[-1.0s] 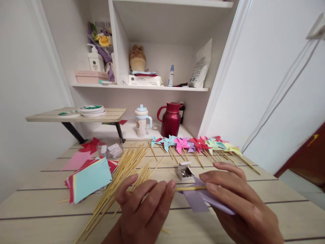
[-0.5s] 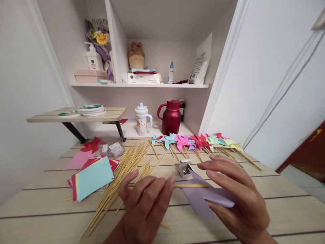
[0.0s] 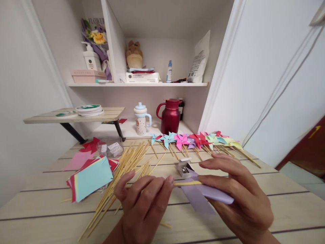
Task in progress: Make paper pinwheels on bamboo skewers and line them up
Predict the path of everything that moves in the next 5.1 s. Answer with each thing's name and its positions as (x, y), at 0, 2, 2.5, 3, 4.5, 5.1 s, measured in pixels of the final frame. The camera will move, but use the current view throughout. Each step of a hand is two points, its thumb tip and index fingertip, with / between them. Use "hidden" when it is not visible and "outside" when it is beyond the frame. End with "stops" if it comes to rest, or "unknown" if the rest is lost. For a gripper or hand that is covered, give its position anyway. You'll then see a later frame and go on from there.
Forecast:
purple paper pinwheel on a skewer: (201, 191) (159, 155) (151, 151) (149, 152) (154, 148) (148, 146)
left hand: (161, 185)/(172, 180) (161, 173)/(160, 169) (158, 168)/(156, 168) unknown
right hand: (205, 182)/(201, 181) (176, 174)/(172, 172) (160, 193)/(159, 203) (155, 206)/(160, 207) (160, 196)/(164, 194) (162, 190)/(168, 196)

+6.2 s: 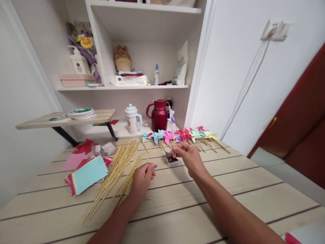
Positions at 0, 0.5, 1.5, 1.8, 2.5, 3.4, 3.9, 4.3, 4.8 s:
purple paper pinwheel on a skewer: (172, 117) (212, 122) (207, 130) (208, 130) (210, 134) (206, 137) stops
light blue paper square: (90, 174) (90, 174) (90, 174) (90, 174) (90, 174) (90, 174) (90, 174) (99, 172) (99, 170)
left hand: (155, 163)/(159, 169) (159, 169)/(159, 177) (161, 171)/(163, 177) (161, 171)/(163, 177) (161, 172)/(163, 177) (161, 174)/(164, 177) (160, 171)/(163, 168) (103, 180)/(108, 170) (99, 187)/(97, 173)
right hand: (172, 145)/(174, 150) (223, 146)/(223, 148) (221, 148)/(223, 152) stops

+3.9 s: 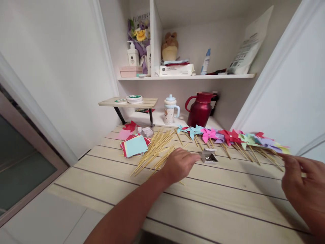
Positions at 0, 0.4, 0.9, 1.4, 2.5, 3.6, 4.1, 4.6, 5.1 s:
light blue paper square: (136, 146) (141, 145) (140, 145) (136, 142) (186, 155) (194, 154) (191, 158) (183, 150) (182, 150)
left hand: (197, 160)/(200, 159) (146, 151)/(149, 145) (140, 156)/(140, 145) (132, 148)/(135, 148) (179, 162)/(189, 162) (173, 138)/(184, 142) (186, 148)/(187, 146) (184, 148)/(182, 145) (180, 147)/(179, 146)
right hand: (289, 160)/(282, 154) (249, 181)/(242, 174) (183, 161)/(180, 163) (190, 159)/(188, 161) (193, 153)/(193, 146) (205, 147)/(207, 132) (203, 150)/(199, 135) (208, 143)/(205, 135) (207, 150)/(202, 140)

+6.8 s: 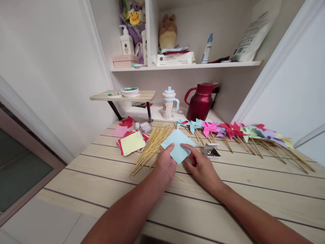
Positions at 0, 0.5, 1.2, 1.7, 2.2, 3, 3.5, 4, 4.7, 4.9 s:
light blue paper square: (178, 146) (179, 146) (179, 145) (181, 143) (184, 144) (188, 143) (188, 144) (189, 143) (190, 146) (194, 150)
left hand: (176, 143)/(174, 140) (175, 143)/(176, 139) (175, 143)/(177, 139) (176, 143)/(178, 140) (181, 143)/(181, 141) (195, 150)/(192, 147) (193, 150)/(191, 148) (193, 150)/(191, 147) (187, 150)/(190, 154) (187, 153)/(193, 156)
right hand: (187, 160)/(182, 146) (188, 159)/(183, 152) (188, 157)/(184, 155) (191, 156)/(189, 149) (189, 157)/(187, 157) (195, 151)/(195, 153) (194, 152)/(196, 154) (194, 152)/(197, 153) (197, 152)/(208, 130) (196, 153)/(198, 139)

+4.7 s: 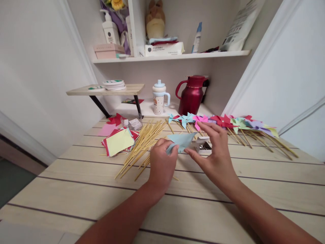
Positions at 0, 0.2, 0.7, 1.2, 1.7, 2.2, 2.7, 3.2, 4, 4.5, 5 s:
light blue paper square: (180, 142) (185, 146) (188, 146) (190, 143) (185, 144) (183, 146) (182, 148) (184, 147) (186, 146) (188, 144) (192, 142)
left hand: (177, 146)/(181, 150) (177, 149)/(184, 152) (179, 148)/(187, 144) (173, 135)/(179, 136) (185, 144)/(188, 151) (185, 147)/(184, 154) (186, 148)/(185, 155) (186, 146)/(184, 152) (184, 143)/(186, 147) (176, 138)/(182, 139) (167, 138)/(177, 142)
right hand: (187, 147)/(198, 123) (187, 148)/(188, 133) (190, 147)/(190, 147) (191, 142)/(188, 141) (188, 144)/(186, 145) (187, 144)/(185, 146) (185, 146)/(184, 146) (186, 146)/(184, 146) (188, 144)/(185, 145) (190, 142)/(186, 141) (194, 139)/(190, 137)

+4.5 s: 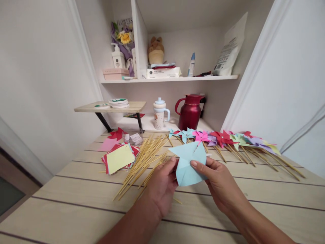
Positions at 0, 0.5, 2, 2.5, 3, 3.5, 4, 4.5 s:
light blue paper square: (189, 163) (193, 161) (186, 163) (181, 164) (179, 161) (180, 157) (175, 158) (178, 157)
left hand: (177, 156)/(183, 157) (168, 155)/(178, 161) (184, 160)/(189, 166) (181, 160)/(178, 165) (177, 159)/(177, 163) (178, 160)/(177, 171) (173, 157)/(174, 164) (178, 160)/(176, 171)
right hand: (191, 161)/(188, 160) (195, 158)/(191, 155) (189, 162)/(186, 161) (193, 159)/(188, 155) (184, 181)/(175, 174) (184, 173)/(187, 175) (186, 176)/(184, 167) (187, 171)/(189, 177)

